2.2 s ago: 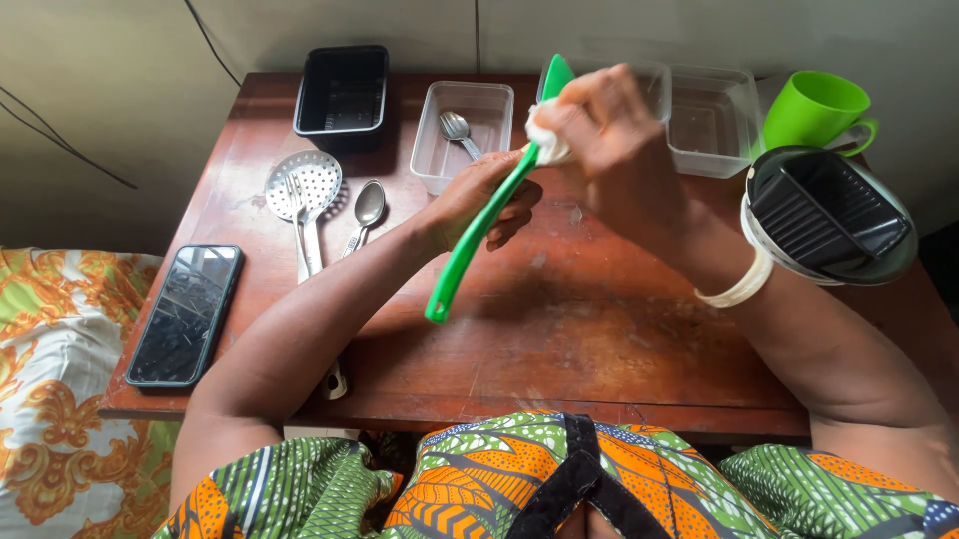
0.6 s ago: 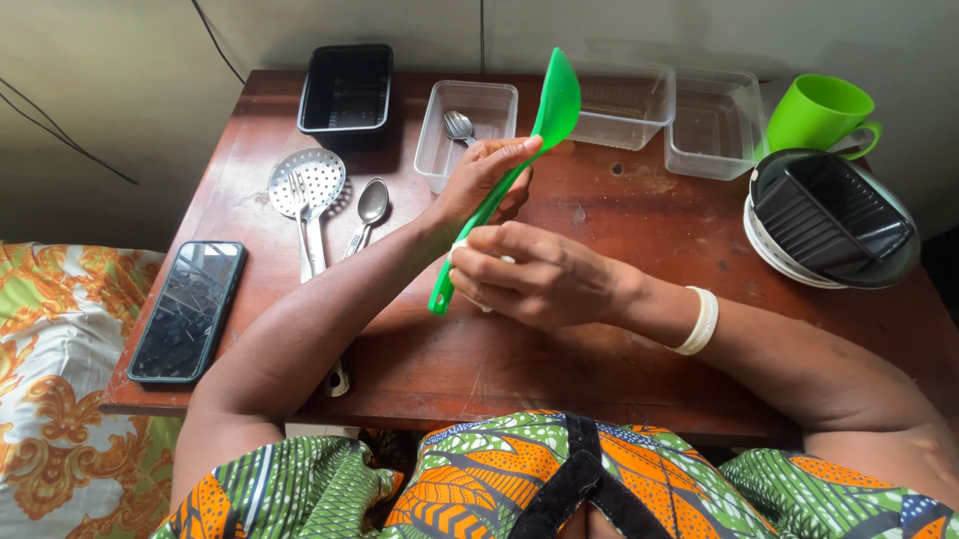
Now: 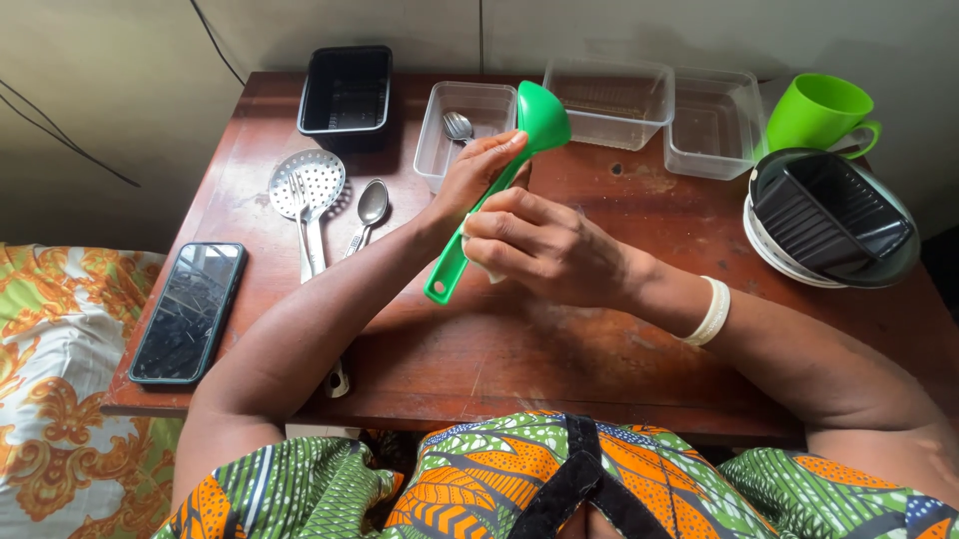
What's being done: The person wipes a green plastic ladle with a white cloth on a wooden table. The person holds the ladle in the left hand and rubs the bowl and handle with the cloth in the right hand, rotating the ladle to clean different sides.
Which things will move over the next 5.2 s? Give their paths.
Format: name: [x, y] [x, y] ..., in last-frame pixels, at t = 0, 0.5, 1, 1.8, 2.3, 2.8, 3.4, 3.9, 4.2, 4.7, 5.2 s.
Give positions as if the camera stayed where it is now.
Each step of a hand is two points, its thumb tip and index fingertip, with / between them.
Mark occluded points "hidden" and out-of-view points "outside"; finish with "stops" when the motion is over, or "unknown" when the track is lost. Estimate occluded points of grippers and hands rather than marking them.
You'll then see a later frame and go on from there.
green plastic ladle: [498, 186] [489, 207] [490, 205] [505, 186] [502, 202] [500, 220] [528, 190] [539, 205] [535, 205] [546, 217] [563, 240]
white cloth: [482, 247] [492, 223] [509, 213] [471, 303] [528, 184] [517, 215] [592, 125] [572, 149] [581, 133] [607, 129] [646, 135]
left hand: [525, 136]/[525, 167] [518, 141]/[532, 150] [518, 140]/[535, 141] [516, 132]/[536, 135] [518, 145]/[534, 150] [497, 117]/[551, 162] [553, 209]/[562, 164] [562, 224]/[573, 194] [556, 227]/[568, 193] [563, 238]/[567, 210] [580, 267]/[572, 246]
right hand: [478, 241]/[467, 236] [495, 214]/[487, 217] [505, 199]/[501, 196] [461, 294]/[448, 291] [520, 172]/[519, 168] [512, 206]/[515, 202] [604, 116]/[592, 93] [579, 141]/[569, 126] [582, 130]/[568, 125] [613, 122]/[610, 112] [645, 141]/[641, 129]

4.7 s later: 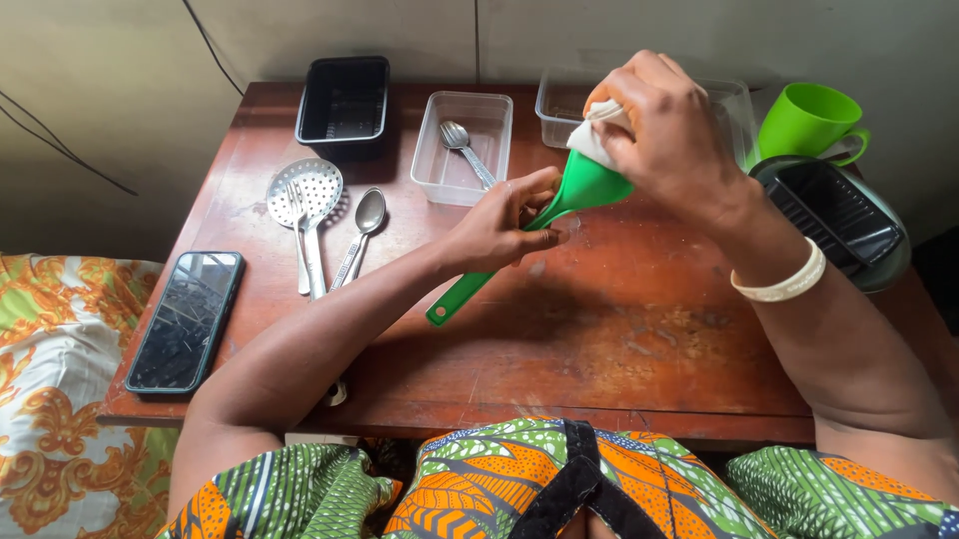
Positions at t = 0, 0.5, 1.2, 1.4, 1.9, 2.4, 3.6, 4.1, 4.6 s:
green plastic ladle: [539, 222] [556, 244] [552, 228] [547, 222] [526, 214] [525, 218] [558, 245] [544, 247] [542, 245]
white cloth: [596, 133] [634, 138] [638, 142] [613, 134] [567, 160] [562, 168] [658, 180] [635, 207] [662, 191]
left hand: [557, 241]/[559, 214] [573, 270]/[565, 249] [574, 251]/[573, 231] [566, 236]/[579, 218] [554, 218]/[561, 200] [556, 223]/[562, 204] [563, 257]/[553, 240] [570, 260]/[562, 241] [563, 263]/[591, 201]
right hand: [602, 126]/[599, 116] [633, 144]/[629, 133] [643, 130]/[653, 112] [621, 133]/[618, 123] [582, 149]/[566, 143] [565, 146]/[577, 136] [651, 172]/[647, 153] [583, 252]/[565, 229] [657, 175]/[645, 168]

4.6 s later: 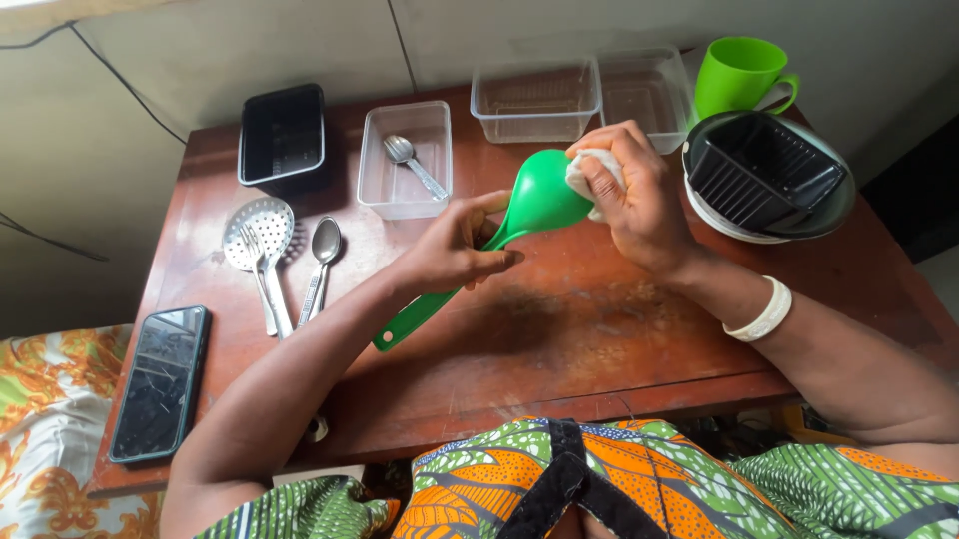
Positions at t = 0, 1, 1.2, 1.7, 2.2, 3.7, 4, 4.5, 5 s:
green plastic ladle: [494, 246] [503, 257] [509, 260] [509, 258] [500, 253] [494, 257] [484, 256] [487, 258] [502, 254]
white cloth: [593, 175] [533, 249] [591, 192] [570, 210] [528, 250] [576, 193] [524, 235] [557, 194] [566, 196]
left hand: [518, 260]/[536, 194] [524, 274]/[519, 254] [526, 280]/[544, 251] [530, 274]/[530, 255] [528, 269]/[517, 258] [516, 241]/[531, 241] [488, 199]/[523, 232] [501, 251]/[523, 249] [507, 265]/[514, 267]
right hand: [584, 161]/[575, 155] [541, 242]/[533, 227] [562, 185]/[574, 177] [549, 206]/[543, 196] [523, 252]/[509, 223] [555, 191]/[554, 174] [521, 237]/[512, 226] [549, 199]/[541, 182] [554, 198]/[550, 183]

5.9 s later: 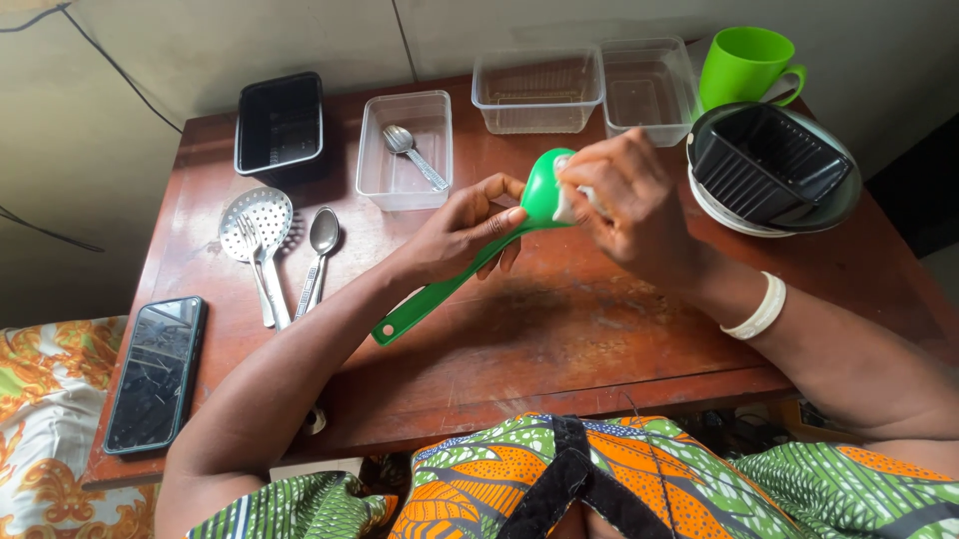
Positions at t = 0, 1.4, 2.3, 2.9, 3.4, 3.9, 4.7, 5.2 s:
white cloth: [569, 192] [578, 173] [602, 163] [611, 154] [537, 225] [595, 158] [534, 195] [553, 178]
left hand: [519, 213]/[531, 207] [502, 185]/[533, 184] [521, 234]/[515, 243] [519, 220]/[533, 206] [527, 256]/[543, 215] [525, 249]/[542, 220] [529, 255]/[543, 224] [531, 261]/[550, 217]
right hand: [563, 183]/[565, 178] [582, 168]/[563, 144] [593, 154]/[597, 140] [594, 155]/[586, 155] [542, 233]/[538, 220] [609, 152]/[598, 138] [532, 233]/[542, 206] [556, 189]/[546, 170]

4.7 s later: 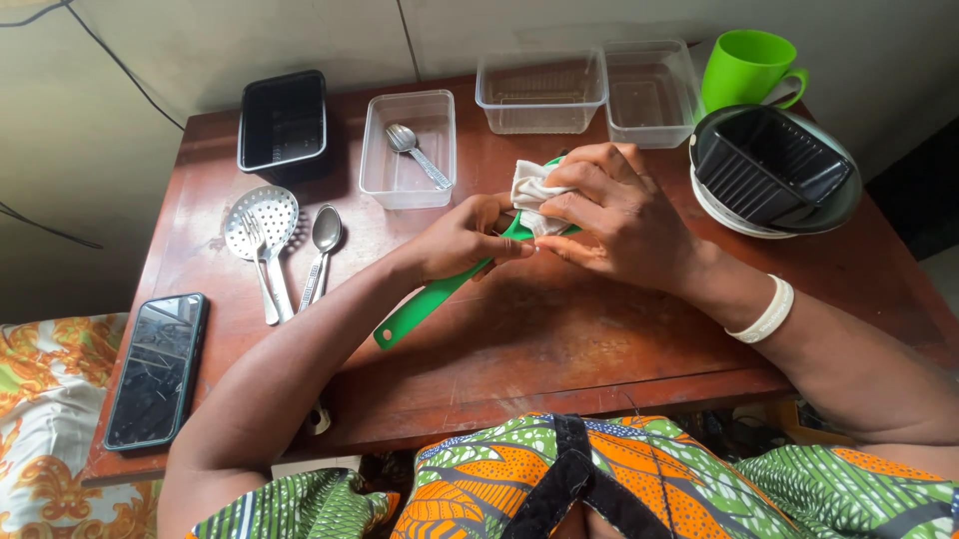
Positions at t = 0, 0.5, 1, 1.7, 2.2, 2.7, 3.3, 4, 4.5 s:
white cloth: [536, 195] [556, 177] [525, 213] [552, 180] [513, 211] [551, 180] [549, 166] [537, 187] [527, 206]
left hand: [531, 255]/[545, 224] [532, 261]/[551, 217] [531, 263]/[544, 229] [533, 260]/[550, 214] [525, 255]/[537, 221] [528, 245]/[539, 193] [534, 256]/[548, 205] [521, 243]/[532, 187] [528, 230]/[532, 180]
right hand: [534, 233]/[545, 205] [558, 189]/[549, 170] [535, 218]/[523, 221] [557, 194]/[539, 196] [525, 246]/[511, 234] [553, 208]/[541, 201] [559, 192]/[545, 185] [549, 214]/[528, 200] [546, 227]/[509, 223]

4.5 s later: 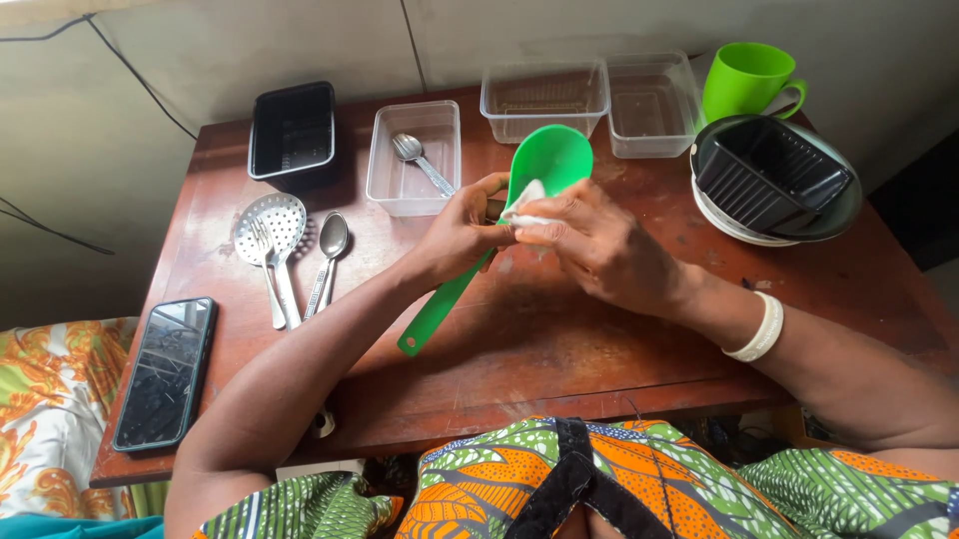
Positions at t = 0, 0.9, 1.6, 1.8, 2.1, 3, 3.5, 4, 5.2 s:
green plastic ladle: [496, 240] [498, 244] [510, 258] [509, 252] [512, 256] [490, 238] [492, 233] [495, 250] [487, 245]
white cloth: [529, 207] [569, 169] [561, 181] [580, 173] [553, 181] [585, 164] [591, 144] [504, 244] [520, 202]
left hand: [530, 231]/[534, 181] [529, 245]/[542, 198] [541, 271]/[554, 234] [538, 263]/[558, 216] [541, 271]/[552, 231] [524, 226]/[519, 155] [510, 189]/[521, 150] [517, 218]/[550, 185] [497, 178]/[520, 204]
right hand: [548, 227]/[512, 223] [574, 179]/[553, 170] [555, 189]/[547, 180] [580, 174]/[566, 160] [552, 188]/[542, 186] [565, 188]/[566, 147] [584, 171]/[574, 131] [515, 271]/[488, 259] [533, 243]/[502, 231]

